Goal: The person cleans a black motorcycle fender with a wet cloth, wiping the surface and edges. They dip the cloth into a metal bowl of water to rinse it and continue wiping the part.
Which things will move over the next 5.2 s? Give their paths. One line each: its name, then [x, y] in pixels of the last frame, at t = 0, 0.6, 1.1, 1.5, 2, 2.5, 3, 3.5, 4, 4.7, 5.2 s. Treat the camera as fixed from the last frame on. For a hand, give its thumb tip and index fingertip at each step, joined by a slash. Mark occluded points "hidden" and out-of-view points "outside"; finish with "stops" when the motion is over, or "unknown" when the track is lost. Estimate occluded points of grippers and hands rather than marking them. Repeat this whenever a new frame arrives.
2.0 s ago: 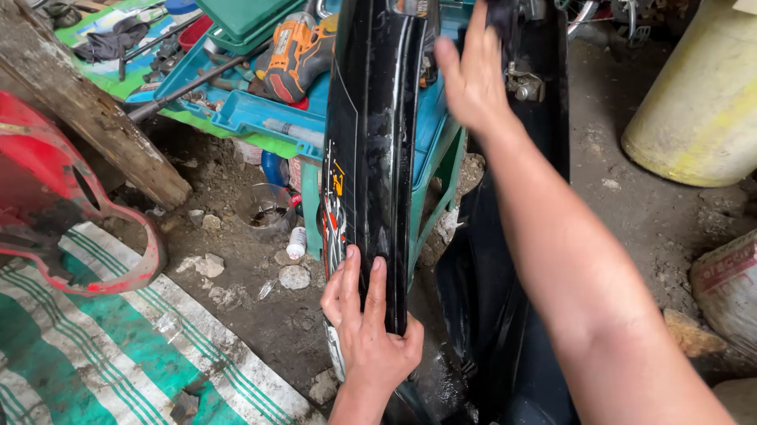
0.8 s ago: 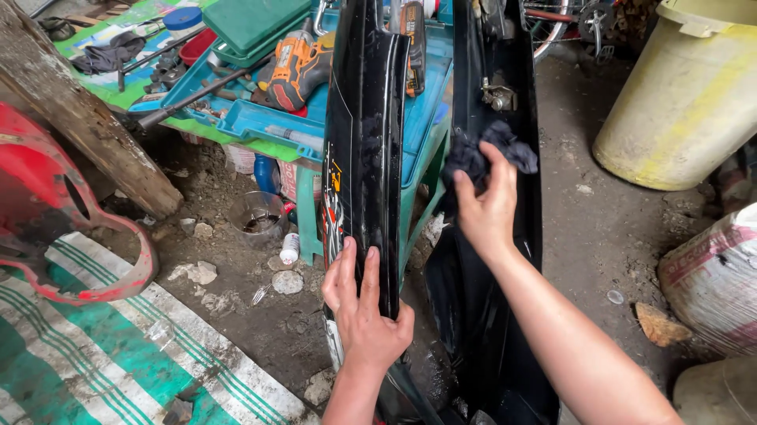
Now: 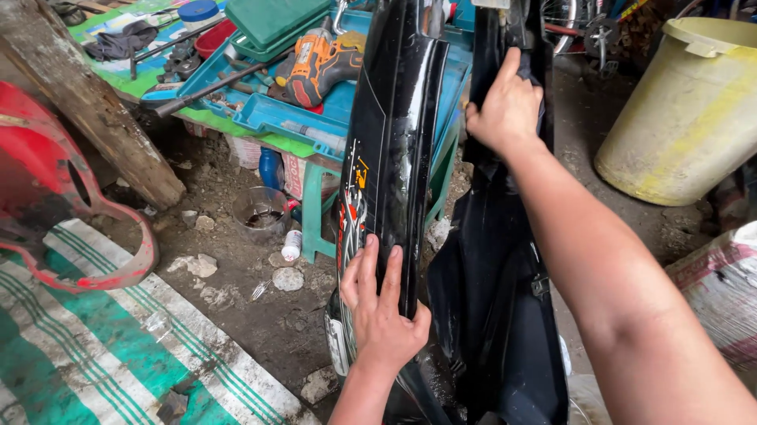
black motorcycle fender: [390, 159] [386, 160] [380, 155] [377, 155] [378, 157] [383, 157] [380, 156] [378, 161] [381, 160] [380, 163] [373, 161]
dark wet cloth: [523, 80] [531, 91] [525, 70] [491, 102] [515, 84] [511, 73] [507, 43] [528, 30] [527, 23] [529, 31] [473, 15]
left hand: [412, 302]/[396, 250] [402, 305]/[386, 251] [390, 300]/[375, 247] [390, 300]/[375, 247] [393, 301]/[376, 247] [398, 298]/[382, 246] [393, 302]/[378, 248] [394, 301]/[378, 249] [396, 302]/[380, 248] [400, 303]/[383, 248] [392, 303]/[373, 247]
right hand: [471, 103]/[517, 48] [476, 114]/[539, 66] [461, 86]/[533, 42] [482, 39]/[504, 36] [476, 117]/[533, 64] [474, 105]/[532, 51] [459, 80]/[504, 17] [497, 81]/[496, 11] [507, 56]/outside [509, 81]/[502, 31] [456, 65]/outside

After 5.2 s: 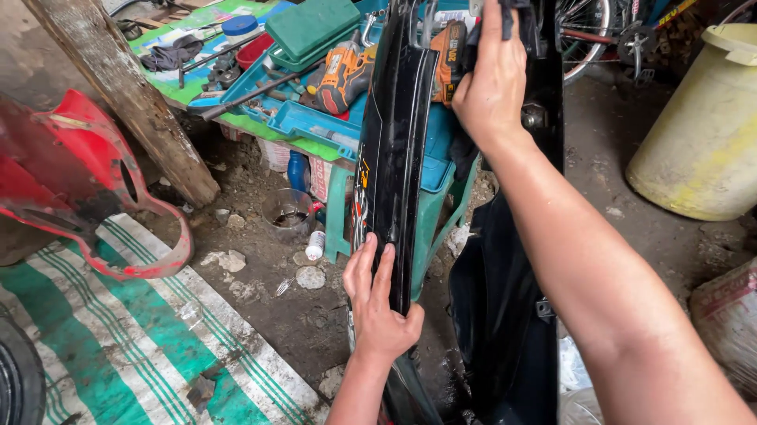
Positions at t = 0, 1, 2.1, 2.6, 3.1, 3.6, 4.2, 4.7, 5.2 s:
dark wet cloth: [494, 26] [497, 21] hidden hidden hidden outside outside [522, 5] [467, 62]
left hand: [408, 303]/[390, 247] [408, 303]/[390, 248] [410, 301]/[391, 248] [404, 282]/[391, 249] [404, 295]/[392, 250] [400, 283]/[393, 253] [400, 311]/[391, 255] [416, 298]/[395, 256] [420, 298]/[396, 249]
right hand: [477, 74]/outside [486, 82]/[476, 0] unknown

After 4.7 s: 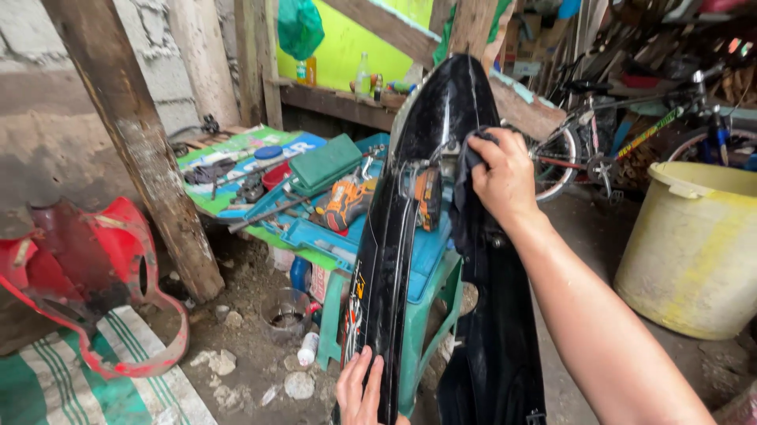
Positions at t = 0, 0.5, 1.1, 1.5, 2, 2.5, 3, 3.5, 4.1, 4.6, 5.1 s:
dark wet cloth: [473, 171] [438, 204] [478, 226] [452, 188] [459, 192] [444, 187] [485, 203] [502, 205] [488, 198] [507, 209] [498, 212]
left hand: [396, 400]/[380, 358] [402, 402]/[382, 352] [396, 416]/[383, 357] [399, 414]/[383, 355] stops
right hand: [483, 160]/[471, 135] [462, 169]/[447, 148] [497, 164]/[487, 154] [459, 147]/[467, 142] [470, 157]/[462, 144] [459, 149]/[451, 143] [495, 155]/[483, 150] [500, 132]/[495, 121] [502, 159]/[489, 144] [541, 153]/[530, 143] [506, 149]/[499, 141]

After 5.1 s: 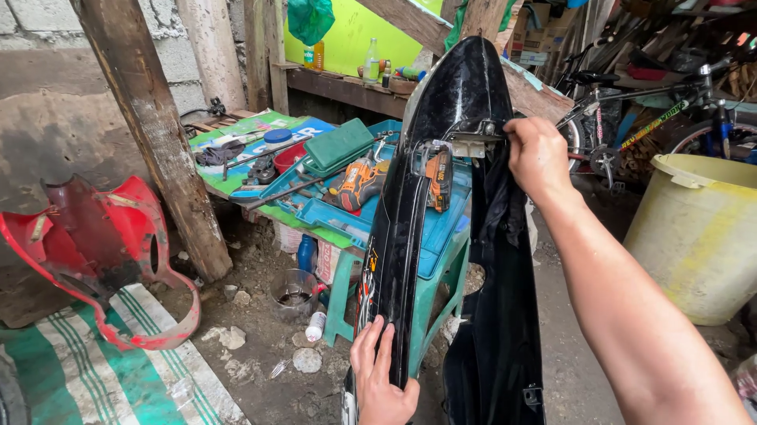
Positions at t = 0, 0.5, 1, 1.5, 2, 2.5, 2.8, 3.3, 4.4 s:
black motorcycle fender: [397, 246] [408, 250] [402, 247] [403, 246] [405, 244] [404, 246] [402, 247] [406, 246] [503, 379]
dark wet cloth: [504, 195] [508, 192] [505, 189] [503, 187] [472, 180] [463, 188] [451, 181] [459, 190] outside
left hand: [405, 377]/[390, 325] [411, 380]/[397, 328] [401, 379]/[388, 328] [404, 380]/[388, 327] [406, 380]/[390, 329] [410, 381]/[393, 329] [409, 382]/[393, 329] [411, 383]/[394, 330] outside
right hand: [514, 134]/[508, 126] [520, 142]/[518, 139] [515, 138]/[507, 128] [526, 138]/[519, 126] [487, 118]/[480, 108] [478, 134]/[465, 127] [463, 118]/[454, 110] [471, 132]/[458, 129] outside

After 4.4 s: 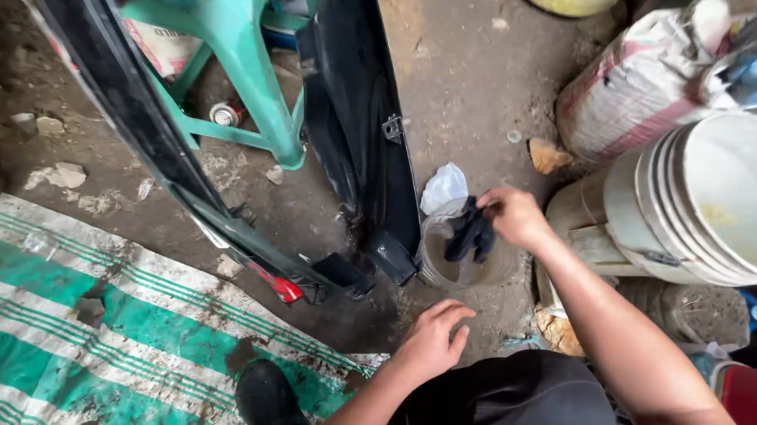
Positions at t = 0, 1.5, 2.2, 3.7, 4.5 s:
dark wet cloth: [471, 230] [445, 285] [438, 261] [473, 234] [469, 253]
left hand: [463, 328]/[472, 314] [436, 305]/[439, 292] [454, 268]/[452, 257] [476, 207]/[462, 218] [462, 223]/[436, 227]
right hand: [490, 214]/[478, 210] [434, 275]/[430, 261] [437, 271]/[446, 268] [459, 254]/[471, 237] [454, 253]/[453, 245]

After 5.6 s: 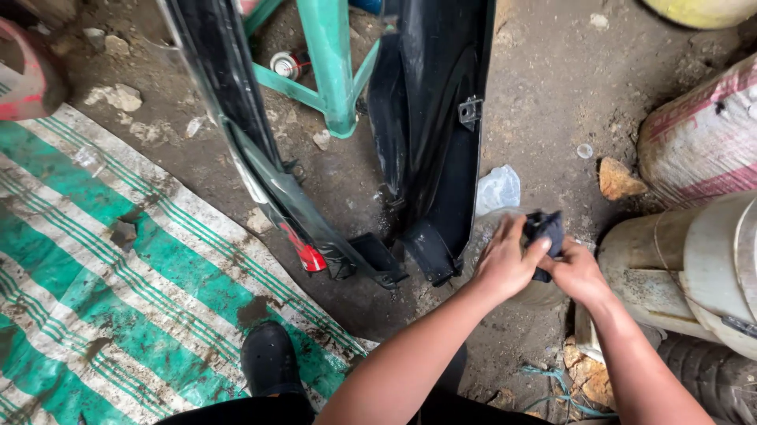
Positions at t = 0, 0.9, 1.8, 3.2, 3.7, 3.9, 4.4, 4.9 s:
black motorcycle fender: [432, 106] [434, 112] [450, 92] [444, 70] [418, 120] [376, 141] [135, 142] outside
dark wet cloth: [543, 236] hidden [468, 154] [493, 147] [470, 197] [442, 250] [198, 362] outside
left hand: [544, 232]/[520, 219] [446, 274]/[444, 282] [441, 273]/[436, 267] [298, 128]/[176, 73] [149, 183]/[47, 83] [83, 266]/outside outside outside

